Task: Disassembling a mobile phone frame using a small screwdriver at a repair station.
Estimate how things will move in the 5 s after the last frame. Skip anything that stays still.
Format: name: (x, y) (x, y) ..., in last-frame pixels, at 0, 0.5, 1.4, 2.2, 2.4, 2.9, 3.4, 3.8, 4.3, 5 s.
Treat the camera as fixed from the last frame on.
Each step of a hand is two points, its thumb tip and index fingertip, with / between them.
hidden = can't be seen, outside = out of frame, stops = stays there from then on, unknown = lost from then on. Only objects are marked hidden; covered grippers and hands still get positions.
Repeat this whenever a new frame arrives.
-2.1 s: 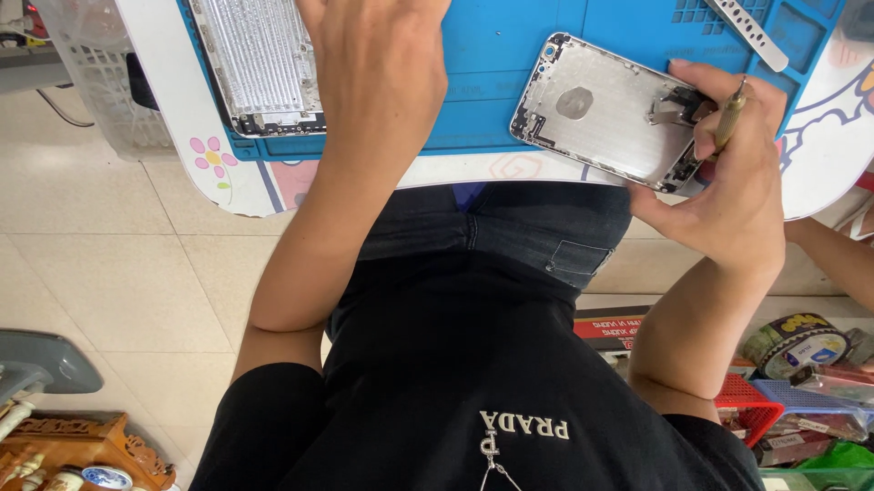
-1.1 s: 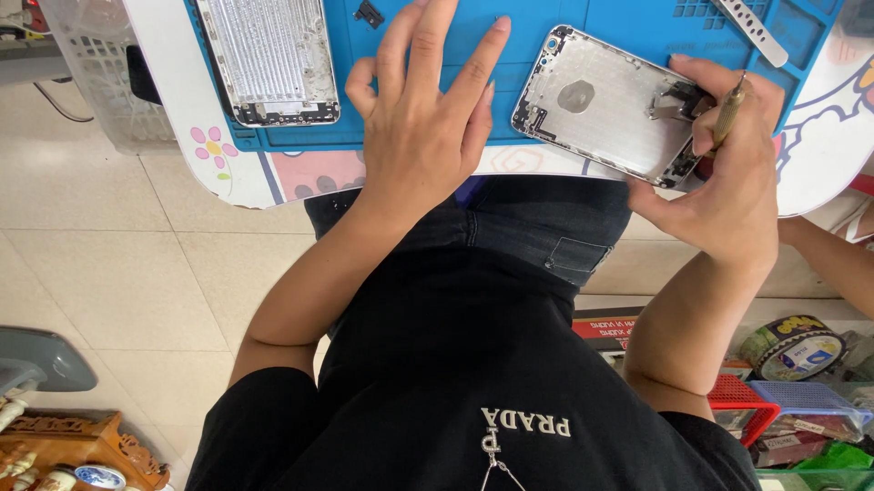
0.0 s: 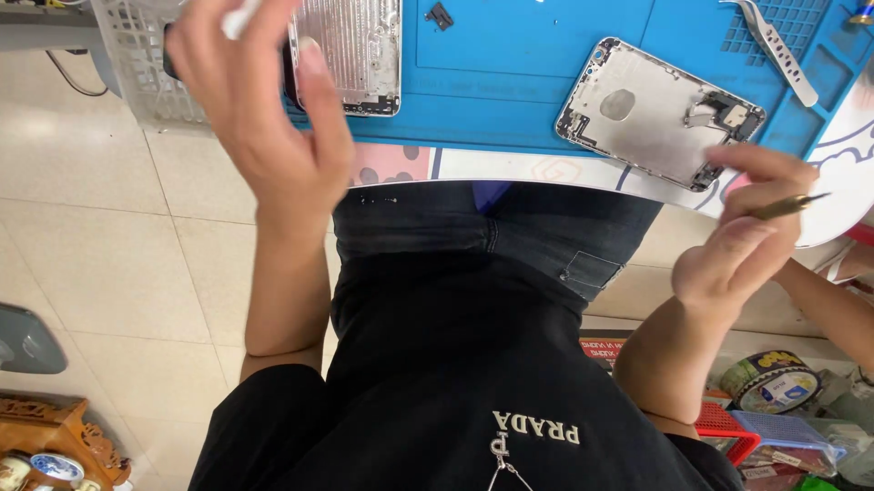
silver phone housing with ribbed interior: (348, 30) (346, 24) (456, 122) (501, 245) (508, 213) (534, 221) (549, 229) (560, 266) (569, 276) (582, 314)
small brass screwdriver: (781, 207) (524, 195) (565, 193) (627, 196) (742, 179) (714, 229) (634, 246) (676, 278) (662, 297) (680, 349)
left hand: (324, 63)/(310, 3) outside/(274, 7) (405, 161)/(402, 133) (466, 312)/(527, 196) (487, 288)/(486, 157) (537, 308)/(491, 179) (542, 315)/(506, 175) (529, 352)/(510, 205) (527, 371)/(512, 215) (532, 416)/(521, 239)
right hand: (741, 221)/(719, 197) (524, 209)/(512, 195) (521, 231)/(545, 224) (604, 240)/(607, 247) (727, 205)/(669, 212) (698, 252)/(742, 219) (653, 255)/(669, 238) (693, 288)/(718, 258) (681, 323)/(701, 259) (705, 345)/(714, 308)

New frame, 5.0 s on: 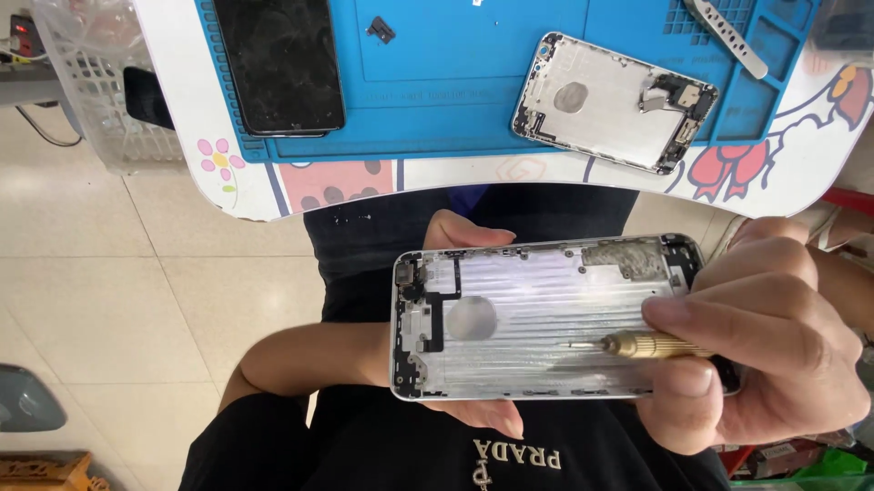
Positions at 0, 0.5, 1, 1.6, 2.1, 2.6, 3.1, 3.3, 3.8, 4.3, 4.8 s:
silver phone housing with ribbed interior: (553, 321) (561, 321) (566, 322) (547, 307) (499, 281) (530, 212) (521, 215) (522, 215) (530, 211) stops
small brass screwdriver: (653, 346) (656, 352) (656, 362) (625, 316) (526, 283) (504, 274) (505, 273) (504, 271) (509, 268) stops
left hand: (516, 428)/(486, 251) (506, 440)/(499, 250) (503, 443)/(501, 247) (468, 247)/(540, 233) (493, 224)/(558, 228) (456, 178)/(506, 143) (438, 192)/(489, 157) (439, 189)/(494, 158) (449, 183)/(505, 154) stops
right hand: (677, 340)/(680, 303) (677, 361)/(688, 313) (667, 367)/(677, 326) (637, 318)/(633, 283) (536, 299)/(543, 251) (559, 314)/(533, 272) (568, 294)/(536, 259) (562, 284)/(534, 259) (547, 276)/(534, 260) stops

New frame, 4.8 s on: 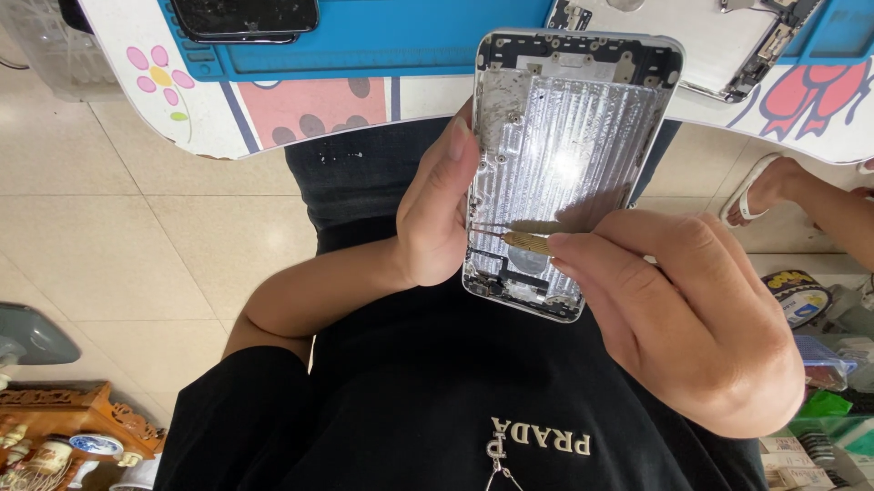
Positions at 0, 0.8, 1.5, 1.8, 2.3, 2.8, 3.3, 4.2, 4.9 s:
silver phone housing with ribbed interior: (560, 172) (559, 173) (564, 172) (556, 155) (538, 141) (545, 141) (526, 133) (508, 122) (515, 129)
small brass screwdriver: (529, 243) (530, 245) (530, 243) (535, 239) (508, 236) (507, 240) (506, 235) (501, 214) (498, 219)
left hand: (456, 130)/(528, 98) (456, 128)/(526, 103) (461, 128)/(528, 97) (451, 121)/(526, 88) (427, 92)/(583, 83) (428, 85)/(585, 93) (412, 83)/(574, 68) (390, 76)/(544, 73) (388, 86)/(554, 83)
right hand: (570, 258)/(570, 235) (571, 258)/(569, 233) (575, 256)/(568, 236) (574, 247)/(568, 212) (541, 261)/(538, 221) (563, 264)/(539, 223) (540, 263)/(522, 208) (524, 235)/(516, 192) (536, 226)/(523, 204)

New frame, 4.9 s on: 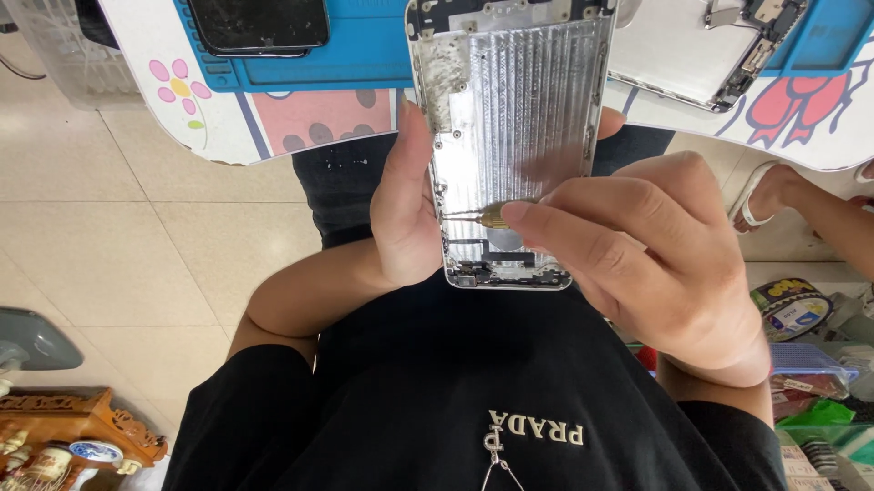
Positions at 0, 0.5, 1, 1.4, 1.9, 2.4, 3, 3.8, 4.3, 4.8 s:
silver phone housing with ribbed interior: (509, 136) (515, 131) (499, 128) (505, 129) (500, 129) (503, 128) (482, 105) (480, 94) (475, 96) (532, 128)
small brass screwdriver: (494, 220) (523, 217) (509, 220) (509, 223) (503, 217) (512, 214) outside outside outside (514, 234)
left hand: (391, 97)/(546, 95) (396, 77)/(566, 73) (373, 81)/(540, 84) (387, 93)/(545, 96) (381, 95)/(532, 92) (391, 91)/(541, 87) (389, 59)/(521, 38) (382, 59)/(514, 29) (376, 56)/(510, 25) (408, 64)/(585, 48)
right hand: (530, 227)/(516, 205) (541, 235)/(567, 231) (540, 248)/(556, 232) (529, 259)/(553, 245) (522, 246)/(511, 233) (532, 223)/(565, 207) outside outside outside (594, 240)/(544, 220)

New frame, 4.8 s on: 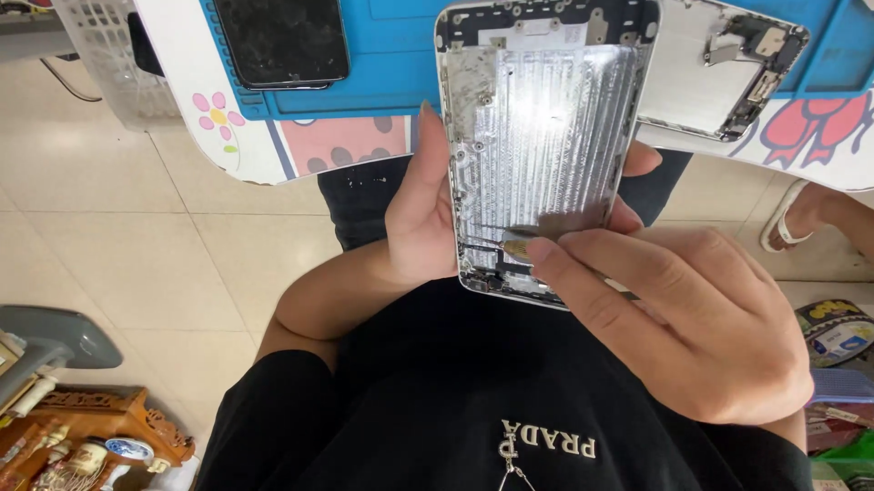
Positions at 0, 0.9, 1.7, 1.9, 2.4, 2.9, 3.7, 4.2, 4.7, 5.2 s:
silver phone housing with ribbed interior: (535, 150) (521, 154) (519, 152) (516, 154) (510, 140) (490, 126) (487, 123) (488, 123) (484, 124) (491, 120)
small brass screwdriver: (516, 248) (504, 261) (499, 256) (496, 255) (511, 247) (514, 245) (508, 246) (483, 236) (480, 224) (533, 219)
left hand: (421, 96)/(584, 76) (403, 115)/(586, 100) (402, 112)/(575, 92) (399, 120)/(571, 109) (391, 113)/(553, 112) (358, 100)/(542, 101) (358, 103)/(535, 86) (359, 104)/(531, 98) (354, 98)/(523, 93) (373, 97)/(529, 83)
right hand: (593, 254)/(543, 236) (566, 282)/(530, 247) (557, 268)/(524, 242) (561, 274)/(521, 243) (548, 257)/(528, 208) (530, 259)/(465, 275) (512, 268)/(482, 242) (538, 246)/(492, 216) (529, 250)/(497, 212) (540, 228)/(551, 184)

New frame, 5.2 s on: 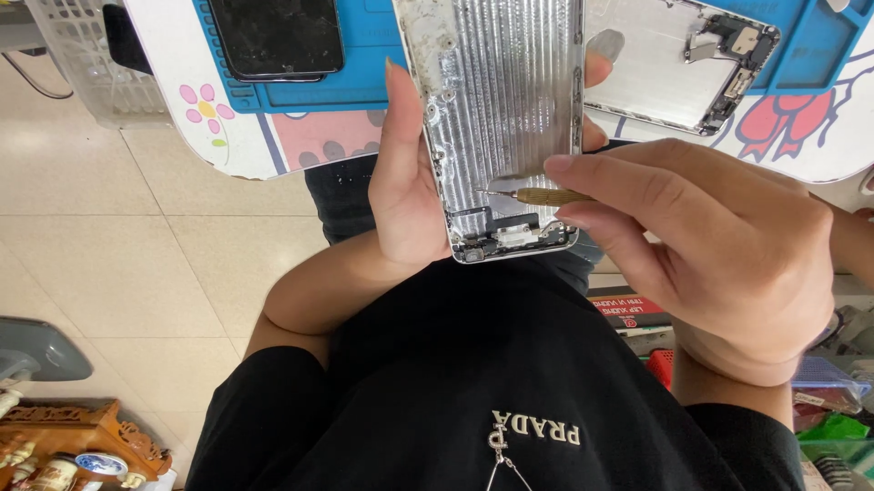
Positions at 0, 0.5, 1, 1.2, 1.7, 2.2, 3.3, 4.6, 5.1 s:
silver phone housing with ribbed interior: (500, 98) (509, 99) (490, 81) (500, 78) (505, 75) (503, 83) (501, 85) (524, 104) (541, 91)
small brass screwdriver: (546, 196) (563, 192) (688, 14) outside hidden hidden hidden (573, 239) (500, 234)
left hand: (379, 71)/(538, 60) (400, 66)/(548, 65) (387, 50)/(532, 36) (400, 45)/(548, 23) (402, 43)/(550, 23) (406, 54)/(548, 33) (408, 56)/(546, 35) (400, 56)/(573, 50) (381, 69)/(594, 77)
right hand: (552, 206)/(567, 158) (592, 171)/(599, 141) outside outside outside (807, 0)/outside outside (590, 237)/(604, 215) (558, 255)/(530, 223)

